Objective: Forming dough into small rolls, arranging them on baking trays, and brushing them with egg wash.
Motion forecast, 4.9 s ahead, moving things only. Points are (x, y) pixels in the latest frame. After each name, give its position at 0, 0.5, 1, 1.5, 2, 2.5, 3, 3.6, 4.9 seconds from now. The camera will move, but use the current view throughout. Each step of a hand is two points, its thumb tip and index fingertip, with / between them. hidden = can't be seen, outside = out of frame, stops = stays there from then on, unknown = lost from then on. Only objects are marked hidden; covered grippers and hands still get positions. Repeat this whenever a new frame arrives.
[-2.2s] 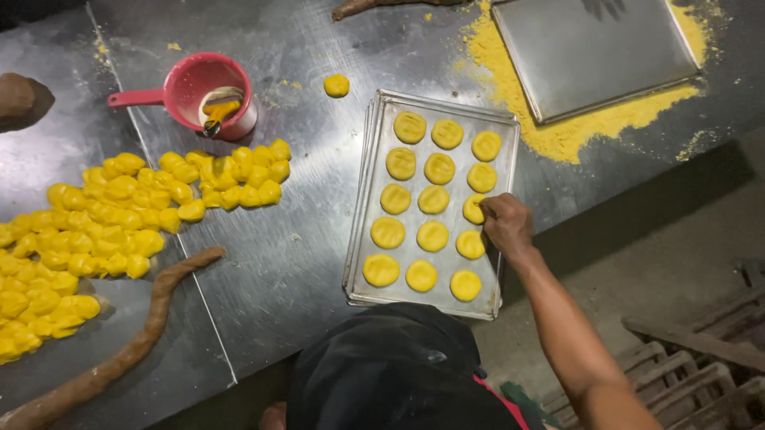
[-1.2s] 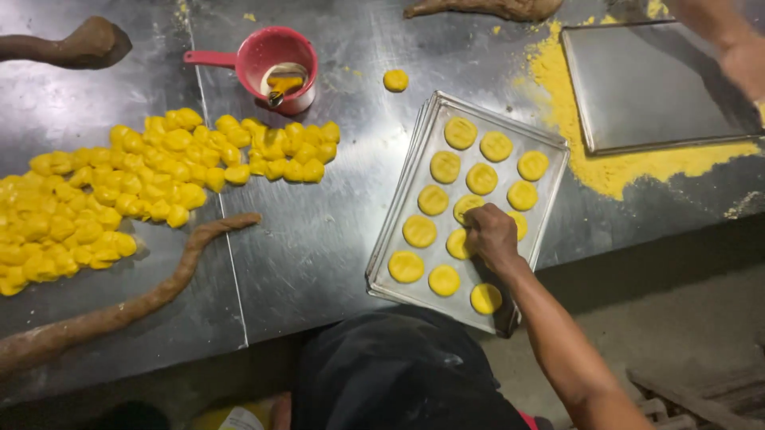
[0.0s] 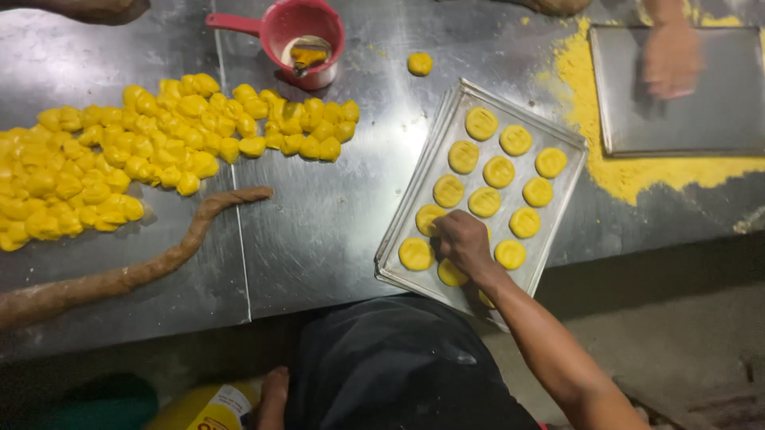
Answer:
red plastic scoop with handle: (302, 39) (302, 39) (302, 39) (302, 39) (302, 39) (302, 39) (302, 39) (302, 39) (304, 22)
small razor blade: hidden hidden hidden hidden hidden (503, 243) (503, 245) (503, 249) (338, 54)
left hand: (300, 368)/(289, 369) (295, 362)/(295, 362) (291, 367)/(288, 366) (298, 351)/(292, 354) (289, 371)/(287, 380) (284, 377)/(282, 377) (284, 370)/(278, 377) (273, 351)/(266, 360) (262, 49)/(254, 9)
right hand: (444, 233)/(437, 223) (427, 268)/(419, 258) (465, 265)/(456, 254) (474, 265)/(464, 261) (473, 242)/(468, 238) (506, 250)/(501, 244) (498, 272)/(494, 269) (504, 257)/(502, 250) unknown

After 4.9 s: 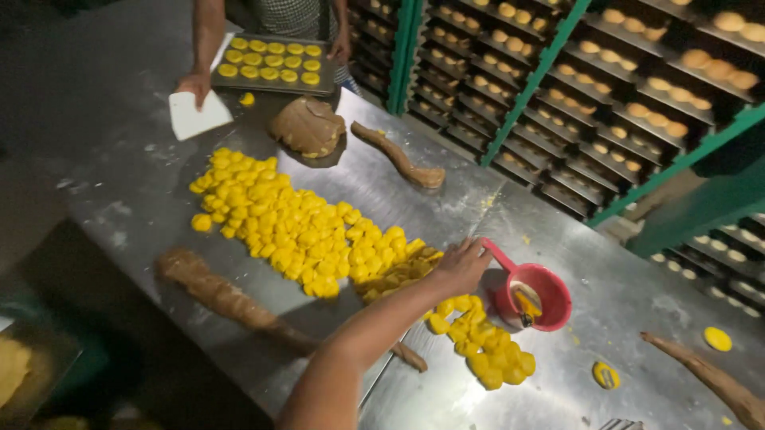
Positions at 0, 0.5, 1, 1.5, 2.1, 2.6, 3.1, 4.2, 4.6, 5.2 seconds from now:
red plastic scoop with handle: (534, 297) (500, 267) (460, 311) (312, 336) (243, 319) (250, 308) (317, 352) outside outside outside
yellow-handled brush: (527, 306) (508, 281) (468, 317) (342, 348) (269, 304) (282, 302) (368, 357) outside outside outside
left hand: (474, 274)/(486, 250) (484, 269)/(467, 280) (436, 345)/(425, 346) (323, 384)/(315, 388) (273, 379)/(259, 390) (263, 373)/(257, 382) (311, 408)/(297, 414) outside outside outside

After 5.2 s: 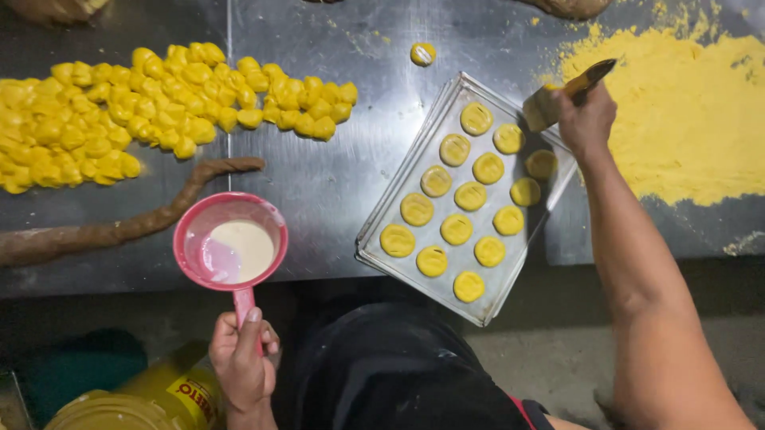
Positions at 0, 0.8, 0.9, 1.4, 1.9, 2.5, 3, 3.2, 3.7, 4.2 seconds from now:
red plastic scoop with handle: (231, 241) (233, 230) (232, 216) (235, 173) (249, 86) (325, 14) outside stops
yellow-handled brush: (559, 94) (519, 152) (453, 227) (519, 110) (500, 170) (335, 257) (395, 278) (466, 166) (403, 258) (404, 16)
left hand: (255, 312)/(251, 322) (247, 299)/(242, 308) (247, 288)/(242, 298) (236, 239)/(232, 248) (213, 140)/(212, 149) (284, 41)/(281, 54) (262, 85)/(248, 68) (237, 148)/(229, 133) (203, 192)/(197, 184) (234, 179)/(232, 167)
right hand: (544, 100)/(555, 98) (520, 167)/(527, 157) (471, 239)/(469, 229) (511, 94)/(516, 101) (475, 150)/(483, 166) (344, 252)/(357, 254) (382, 277)/(395, 268) (441, 169)/(448, 165) (407, 259)/(409, 246) outside

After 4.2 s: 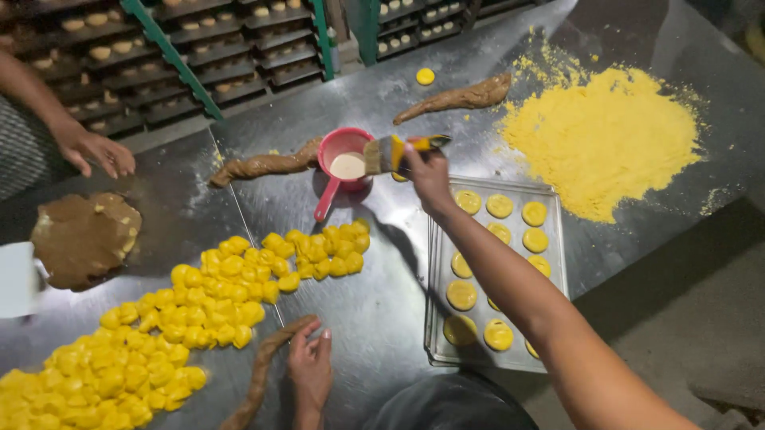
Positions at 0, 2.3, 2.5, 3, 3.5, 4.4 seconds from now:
metal baking tray with yellow dough rounds: (497, 270) (720, 147) outside (622, 104) (639, 114) (633, 130)
yellow-handled brush: (404, 149) (366, 115) stops
left hand: (327, 336)/(318, 326) (625, 227)/(626, 213) (715, 42)/(742, 44) (571, 85)/(566, 107) (652, 127)/(635, 102) (652, 114)/(628, 95)
right hand: (410, 148)/(408, 142) outside outside (714, 74)/(727, 63) (668, 131)/(663, 101) (642, 113)/(633, 93)

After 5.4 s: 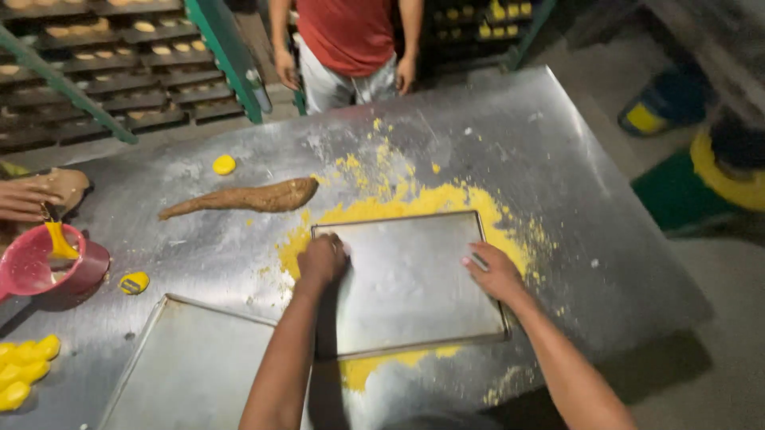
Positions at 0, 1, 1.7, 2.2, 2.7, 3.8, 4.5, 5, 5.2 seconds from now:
metal baking tray with yellow dough rounds: (406, 284) (468, 197) (548, 168) (545, 122) (545, 122) hidden hidden hidden hidden
stack of empty metal baking trays: (191, 370) (191, 370) (191, 370) (191, 370) (191, 370) (191, 370) (259, 353) (261, 358) (264, 349)
left hand: (342, 246)/(337, 245) (239, 152)/(270, 124) (353, 274)/(354, 270) unknown
right hand: (465, 262)/(471, 245) (635, 218)/(595, 193) (607, 209)/(585, 192) (604, 170)/(602, 178) (394, 372)/(389, 363) outside (301, 418)/outside outside/(182, 414) outside

